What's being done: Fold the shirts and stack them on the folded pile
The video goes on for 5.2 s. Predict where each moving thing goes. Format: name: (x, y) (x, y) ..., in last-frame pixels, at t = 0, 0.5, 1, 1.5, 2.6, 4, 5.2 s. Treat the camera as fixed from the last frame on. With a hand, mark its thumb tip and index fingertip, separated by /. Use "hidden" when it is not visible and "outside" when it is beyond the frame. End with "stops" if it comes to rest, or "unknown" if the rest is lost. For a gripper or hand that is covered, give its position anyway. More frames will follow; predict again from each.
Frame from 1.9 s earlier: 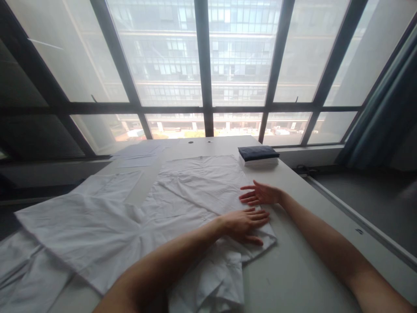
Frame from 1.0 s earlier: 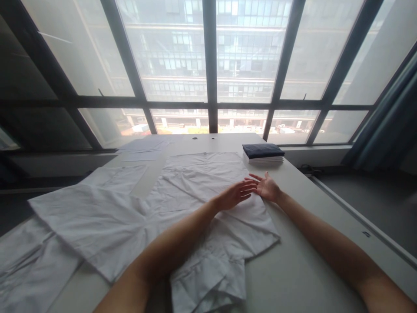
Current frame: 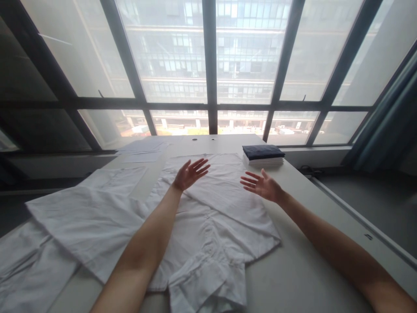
left hand: (191, 161)/(202, 159) (199, 168)/(208, 169) (198, 167)/(208, 169) (196, 166)/(207, 168) (199, 167)/(207, 169) (187, 165)/(191, 162) (202, 173)/(207, 170)
right hand: (261, 170)/(246, 173) (252, 188)/(241, 194) (261, 204)/(245, 217) (276, 177)/(260, 175) (233, 195)/(225, 196) (274, 173)/(262, 169) (269, 171)/(259, 170)

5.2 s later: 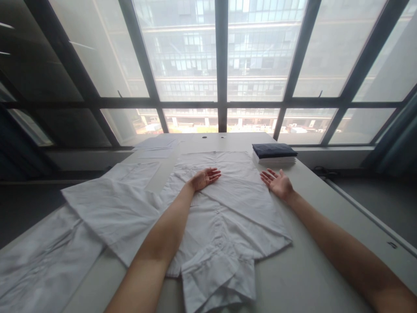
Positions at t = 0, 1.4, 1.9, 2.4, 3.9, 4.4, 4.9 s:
right hand: (279, 170)/(269, 168) (283, 167)/(272, 164) (258, 174)/(245, 180) (259, 178)/(249, 182) (266, 171)/(251, 179) (265, 172)/(251, 180) (267, 192)/(263, 206)

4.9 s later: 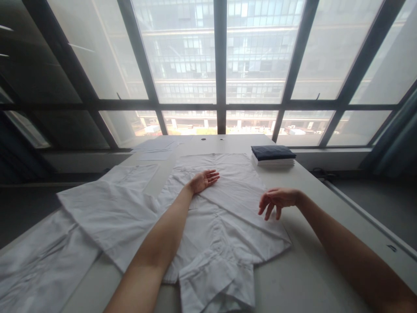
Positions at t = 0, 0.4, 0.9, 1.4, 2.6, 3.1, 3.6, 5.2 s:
left hand: (211, 172)/(215, 170) (211, 172)/(215, 171) (210, 172)/(215, 170) (211, 172)/(215, 170) (241, 191)/(243, 184) (241, 191)/(240, 180) (240, 191)/(241, 183) (75, 189)/(76, 185)
right hand: (265, 195)/(262, 208) (260, 221)/(266, 229) (261, 181)/(254, 180) (267, 172)/(256, 173) (246, 195)/(244, 185) (246, 195)/(244, 186) (246, 195)/(244, 186) (214, 196)/(211, 195)

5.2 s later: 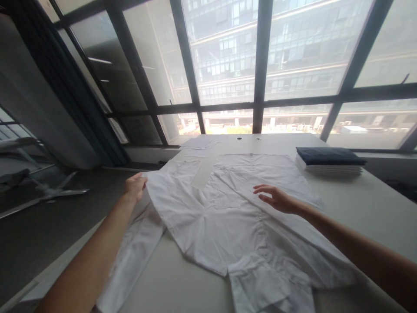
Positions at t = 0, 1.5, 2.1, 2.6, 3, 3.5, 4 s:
white collared long-sleeve shirt: (244, 211) (253, 214) (254, 214) (253, 215) (254, 214) stops
left hand: (149, 175)/(150, 172) (223, 198)/(219, 196) (238, 183)/(245, 191) (218, 173)/(219, 177) (202, 171)/(202, 173) (213, 186)/(214, 182) (212, 191)/(214, 185)
right hand: (258, 197)/(253, 196) (260, 199)/(254, 197) (249, 219)/(248, 189) (258, 194)/(260, 189) (271, 170)/(270, 166) (280, 157)/(282, 154) (283, 153)/(286, 150)

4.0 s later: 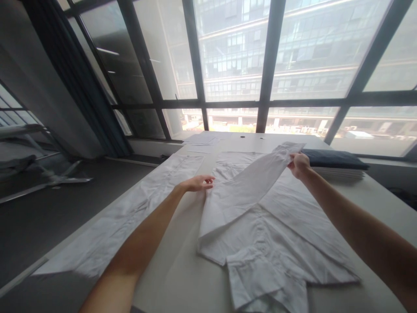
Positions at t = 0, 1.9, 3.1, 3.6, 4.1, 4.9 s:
left hand: (213, 186)/(215, 180) (214, 243)/(218, 239) (210, 186)/(213, 182) (220, 213)/(229, 202) (216, 238)/(228, 218) (207, 186)/(212, 182)
right hand: (286, 153)/(289, 149) (278, 164)/(283, 158) (292, 174)/(290, 173) (287, 174)/(289, 168) (282, 178)/(282, 173) (284, 176)/(283, 171)

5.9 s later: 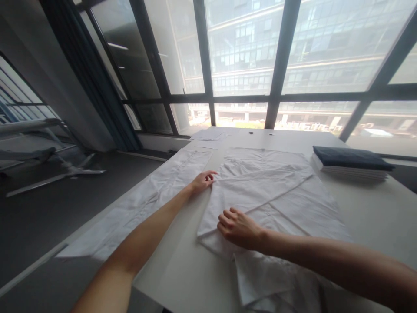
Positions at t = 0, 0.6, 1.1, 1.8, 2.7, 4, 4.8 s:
left hand: (214, 181)/(218, 175) (226, 193)/(232, 185) (216, 180)/(221, 172) (230, 204)/(235, 190) (234, 203)/(239, 189) (221, 189)/(224, 180) (238, 209)/(244, 195)
right hand: (223, 229)/(224, 230) (201, 263)/(196, 225) (214, 226)/(206, 216) (305, 168)/(307, 170) (289, 163)/(289, 160) (265, 177)/(262, 169) (277, 172)/(280, 164)

